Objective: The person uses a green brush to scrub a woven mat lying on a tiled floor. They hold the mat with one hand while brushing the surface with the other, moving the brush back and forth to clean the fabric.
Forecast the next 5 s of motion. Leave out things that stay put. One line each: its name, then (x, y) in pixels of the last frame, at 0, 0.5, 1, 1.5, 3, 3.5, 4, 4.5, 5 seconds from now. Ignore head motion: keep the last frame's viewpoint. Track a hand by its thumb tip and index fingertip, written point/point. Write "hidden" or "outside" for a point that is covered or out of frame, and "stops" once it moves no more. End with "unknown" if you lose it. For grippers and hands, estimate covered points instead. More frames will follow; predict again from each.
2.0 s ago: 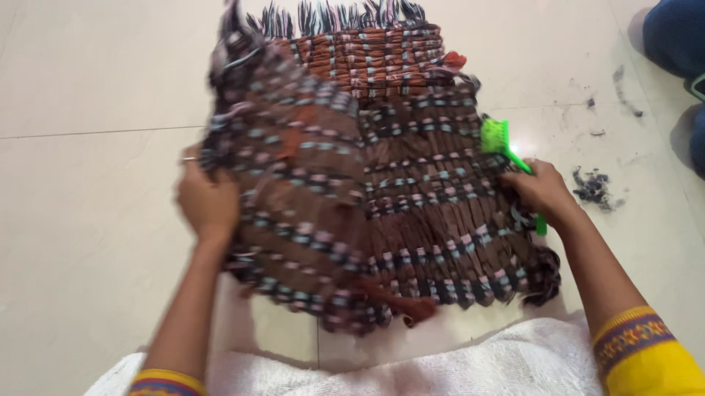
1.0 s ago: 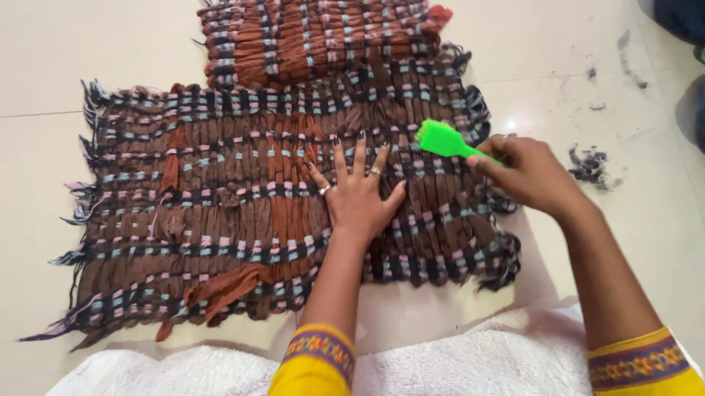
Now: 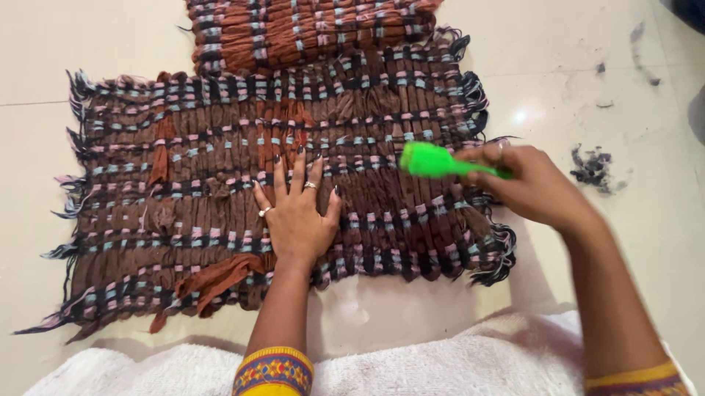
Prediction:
green scrub brush: (455, 166) (428, 180) (430, 193) (431, 214) (433, 214) (465, 208) (484, 269) (507, 199) (499, 220)
right hand: (470, 182)/(453, 168) (451, 199)/(428, 187) (458, 209)/(438, 198) (463, 226)/(434, 215) (467, 218)/(436, 210) (493, 222)/(478, 214) (509, 253)/(480, 253) (548, 213)/(521, 201) (533, 225)/(509, 218)

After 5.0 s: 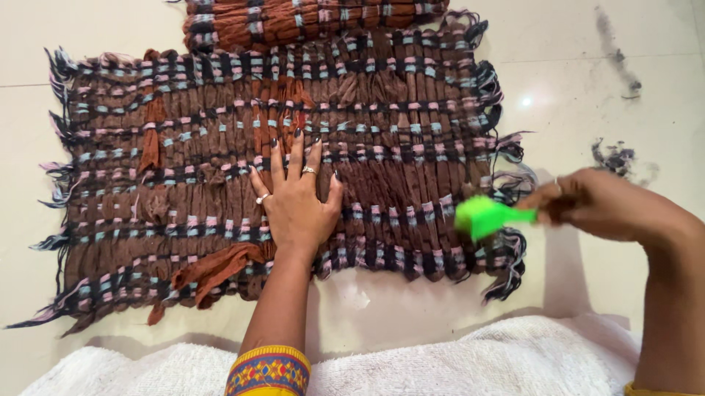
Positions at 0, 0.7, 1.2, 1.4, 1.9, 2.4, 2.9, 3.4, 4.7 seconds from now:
green scrub brush: (510, 215) (514, 162) (509, 179) (507, 172) (487, 149) (470, 179) (468, 230) (450, 208) (417, 194)
right hand: (545, 220)/(520, 212) (545, 173)/(529, 166) (545, 189)/(520, 184) (540, 182)/(520, 177) (509, 166)/(493, 159) (497, 186)/(479, 186) (482, 221)/(460, 218) (473, 209)/(456, 201) (443, 208)/(432, 206)

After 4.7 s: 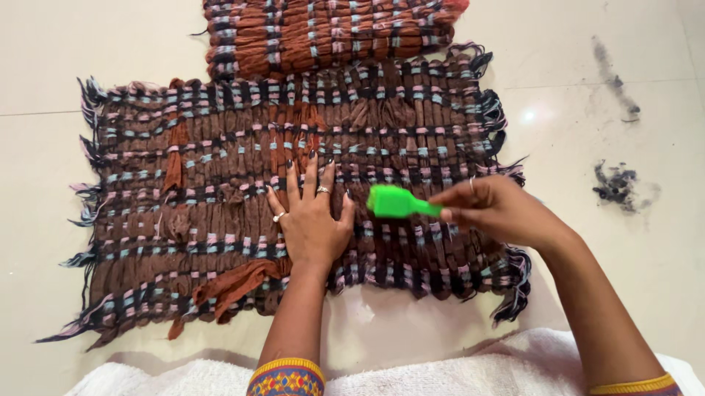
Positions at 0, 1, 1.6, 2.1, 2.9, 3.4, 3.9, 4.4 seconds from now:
green scrub brush: (420, 207) (438, 266) (428, 252) (430, 282) (415, 261) (410, 260) (403, 229) (435, 170)
dark brown woven mat: (290, 184) (290, 184) (290, 184) (290, 184) (290, 184) (290, 184) (290, 184) (326, 191)
left hand: (346, 200)/(330, 165) (346, 199)/(329, 164) (348, 197)/(331, 163) (349, 198)/(331, 165) (336, 196)/(332, 160) (334, 194)/(325, 160) (342, 201)/(332, 160) (378, 201)/(361, 167)
right hand: (445, 221)/(434, 219) (456, 252)/(441, 253) (453, 250)/(432, 249) (445, 263)/(425, 262) (442, 261)/(417, 251) (447, 251)/(420, 243) (437, 233)/(414, 221) (471, 187)/(458, 178)

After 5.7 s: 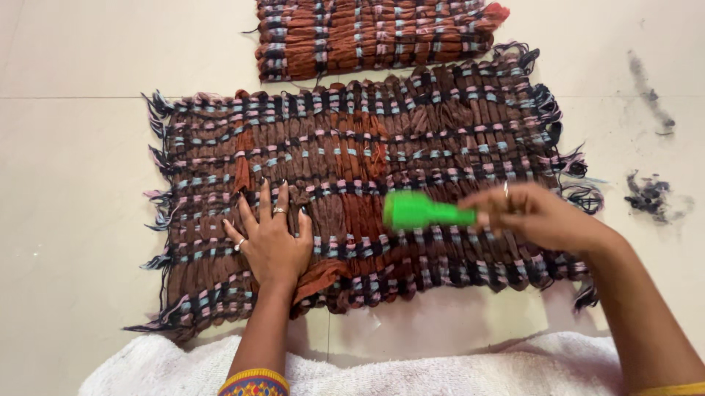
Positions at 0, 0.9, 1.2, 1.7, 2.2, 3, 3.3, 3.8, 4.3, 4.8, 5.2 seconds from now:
green scrub brush: (439, 213) (469, 204) (465, 271) (428, 205) (411, 210) (396, 206) (403, 306) (394, 266) (387, 207) (385, 195) (376, 204)
left hand: (300, 217)/(285, 186) (300, 217)/(284, 186) (300, 216)/(284, 185) (302, 216)/(286, 185) (303, 215)/(287, 185) (307, 214)/(290, 185) (305, 214)/(289, 185) (309, 213)/(292, 183) (308, 212)/(291, 182) (310, 206)/(293, 177) (309, 205)/(293, 175)
right hand: (482, 222)/(463, 215) (511, 220)/(496, 217) (505, 255)/(482, 253) (473, 228)/(451, 215) (462, 244)/(437, 239) (436, 239)/(410, 225) (449, 282)/(419, 282) (442, 264)/(412, 257) (422, 220)/(403, 210) (420, 230)/(398, 210) (411, 240)/(387, 222)

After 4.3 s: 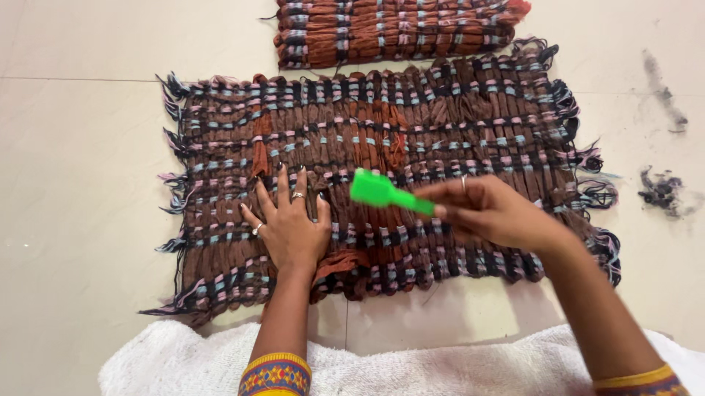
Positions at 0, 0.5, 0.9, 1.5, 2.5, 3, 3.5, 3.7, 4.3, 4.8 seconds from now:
green scrub brush: (400, 198) (398, 186) (388, 195) (367, 229) (350, 280) (329, 255) (333, 246) (332, 219) (311, 274) (309, 285)
left hand: (318, 202)/(302, 171) (320, 197)/(304, 167) (320, 195)/(304, 164) (243, 201)/(216, 179) (260, 200)/(232, 167) (268, 194)/(236, 159) (266, 194)/(236, 159) stops
right hand: (435, 212)/(415, 202) (431, 222)/(410, 202) (422, 233)/(399, 213) (411, 252)/(380, 235) (404, 273)/(371, 263) (379, 265)/(350, 250) (384, 257)/(356, 243) (372, 256)/(346, 232) (372, 282)/(335, 271) (371, 283)/(336, 272)

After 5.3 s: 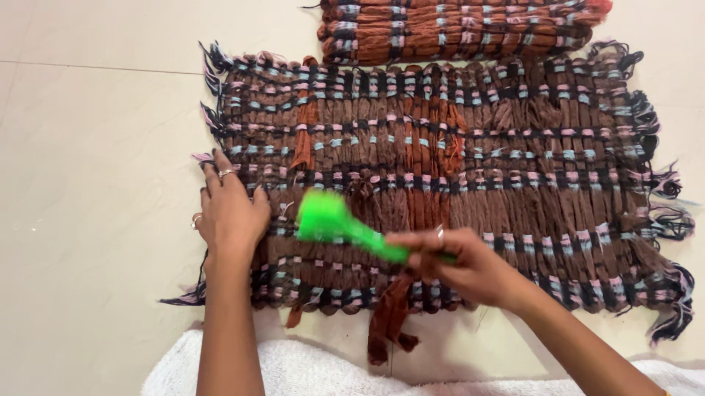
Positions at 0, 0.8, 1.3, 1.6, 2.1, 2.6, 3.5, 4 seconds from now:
green scrub brush: (355, 230) (322, 263) (319, 238) (306, 294) (321, 280) (462, 136) (507, 180) (629, 133)
dark brown woven mat: (425, 184) (425, 184) (425, 184) (425, 184) (425, 184) (425, 184) (323, 194) (315, 191)
left hand: (262, 192)/(216, 153) (247, 184)/(237, 163) (247, 179)/(240, 169) (248, 173)/(244, 179) (252, 171)/(236, 178) (398, 203)/(341, 156) (348, 189)/(308, 165) (348, 198)/(310, 169)
right hand: (417, 265)/(388, 246) (391, 285)/(360, 270) (370, 266)/(345, 247) (368, 294)/(338, 285) (400, 296)/(365, 290) (507, 168)/(499, 133) (566, 204)/(541, 186) (673, 153)/(676, 138)

